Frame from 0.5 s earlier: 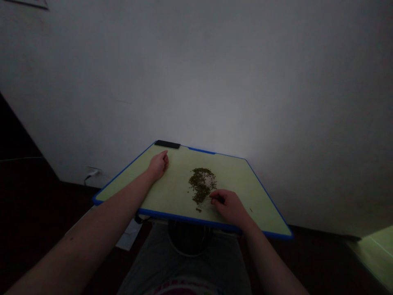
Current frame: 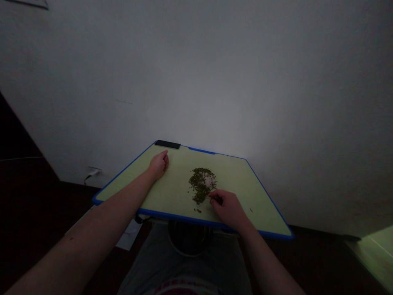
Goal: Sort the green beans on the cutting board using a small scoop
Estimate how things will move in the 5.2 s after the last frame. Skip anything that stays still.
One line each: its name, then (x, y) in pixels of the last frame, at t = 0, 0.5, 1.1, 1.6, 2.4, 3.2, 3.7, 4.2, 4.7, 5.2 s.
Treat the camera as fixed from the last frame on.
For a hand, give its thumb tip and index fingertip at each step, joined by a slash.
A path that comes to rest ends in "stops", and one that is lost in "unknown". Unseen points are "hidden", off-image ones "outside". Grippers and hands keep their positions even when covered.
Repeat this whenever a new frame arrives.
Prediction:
clear plastic scoop: (207, 203) (223, 200) (208, 204) (228, 199) (230, 198) (235, 190) (224, 192) stops
right hand: (214, 200)/(209, 197) (229, 198)/(226, 196) (215, 201)/(210, 198) (234, 198)/(231, 195) (237, 195)/(234, 193) (239, 188)/(237, 186) (231, 189)/(229, 187) stops

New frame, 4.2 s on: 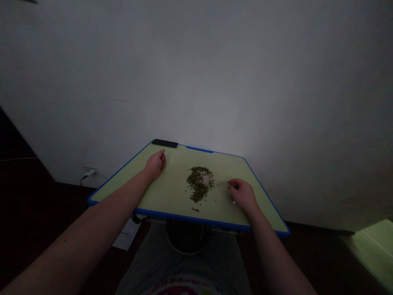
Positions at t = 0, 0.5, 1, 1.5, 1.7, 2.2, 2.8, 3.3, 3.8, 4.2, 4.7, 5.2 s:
clear plastic scoop: (225, 188) (227, 188) (225, 189) (225, 189) (223, 189) (223, 188) (224, 188) (221, 189) (216, 195) (216, 196) (216, 198) (213, 198)
right hand: (230, 186)/(227, 183) (233, 187)/(231, 184) (232, 187)/(228, 184) (232, 187)/(228, 184) (231, 188)/(228, 185) (230, 187)/(227, 183) (231, 186)/(227, 183) (227, 187)/(223, 183) (224, 193)/(220, 189) (225, 194)/(220, 191) stops

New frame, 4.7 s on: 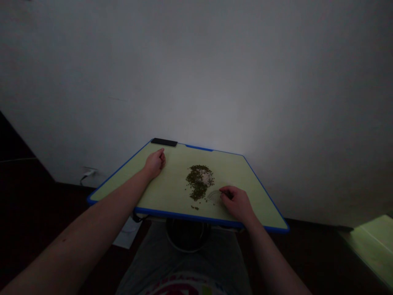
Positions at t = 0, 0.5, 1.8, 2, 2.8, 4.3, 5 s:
clear plastic scoop: (216, 197) (213, 196) (222, 192) (220, 192) (225, 181) (227, 184) (227, 179)
left hand: (164, 149)/(161, 157) (164, 149)/(161, 157) (164, 149)/(161, 157) (164, 149)/(161, 157) (164, 149)/(161, 157) (163, 145)/(159, 155) (172, 144)/(169, 151)
right hand: (224, 196)/(219, 191) (222, 194)/(217, 190) (230, 191)/(226, 187) (228, 191)/(224, 188) (232, 181)/(230, 179) (232, 181)/(230, 179) (234, 178)/(232, 175)

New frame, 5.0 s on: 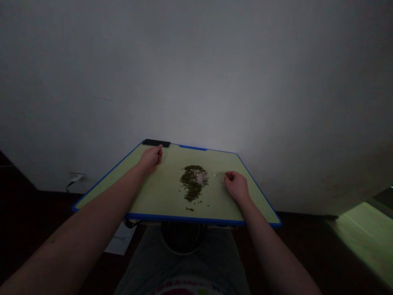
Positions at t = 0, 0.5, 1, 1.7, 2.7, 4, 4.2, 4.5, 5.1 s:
clear plastic scoop: (220, 179) (226, 177) (240, 196) (206, 201) (205, 196) (209, 186) (205, 189) (207, 193) (206, 197)
left hand: (162, 146)/(159, 153) (162, 150)/(160, 158) (165, 153)/(162, 161) stops
right hand: (226, 177)/(225, 175) (231, 174)/(230, 172) (246, 194)/(244, 190) (214, 199)/(209, 193) (214, 192)/(208, 189) (216, 184)/(211, 180) (214, 187)/(209, 184) (216, 190)/(211, 186) (214, 194)/(209, 190)

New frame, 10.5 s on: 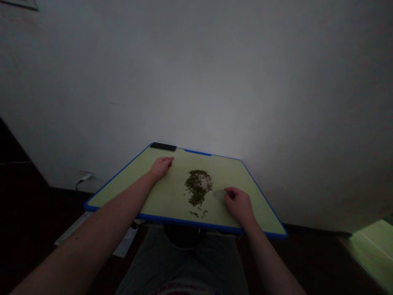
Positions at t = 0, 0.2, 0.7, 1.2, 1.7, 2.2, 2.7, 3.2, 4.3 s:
clear plastic scoop: (221, 196) (227, 193) (226, 192) (211, 211) (205, 216) (208, 211) (209, 211) (211, 210) (213, 210)
round metal bowl: (184, 229) (184, 229) (184, 229) (184, 229) (184, 229) (184, 229) (184, 229) (188, 227) (192, 246)
left hand: (173, 158)/(171, 166) (173, 158)/(170, 166) (173, 158)/(170, 166) (173, 157)/(170, 166) (173, 158)/(170, 166) (174, 158)/(170, 167) (158, 202)/(150, 212) (171, 220)/(163, 236) (171, 241)/(166, 251)
right hand: (228, 194)/(225, 190) (233, 190)/(230, 186) (231, 190)/(229, 186) (219, 207)/(214, 204) (214, 212)/(210, 207) (215, 207)/(212, 203) (218, 207)/(214, 202) stops

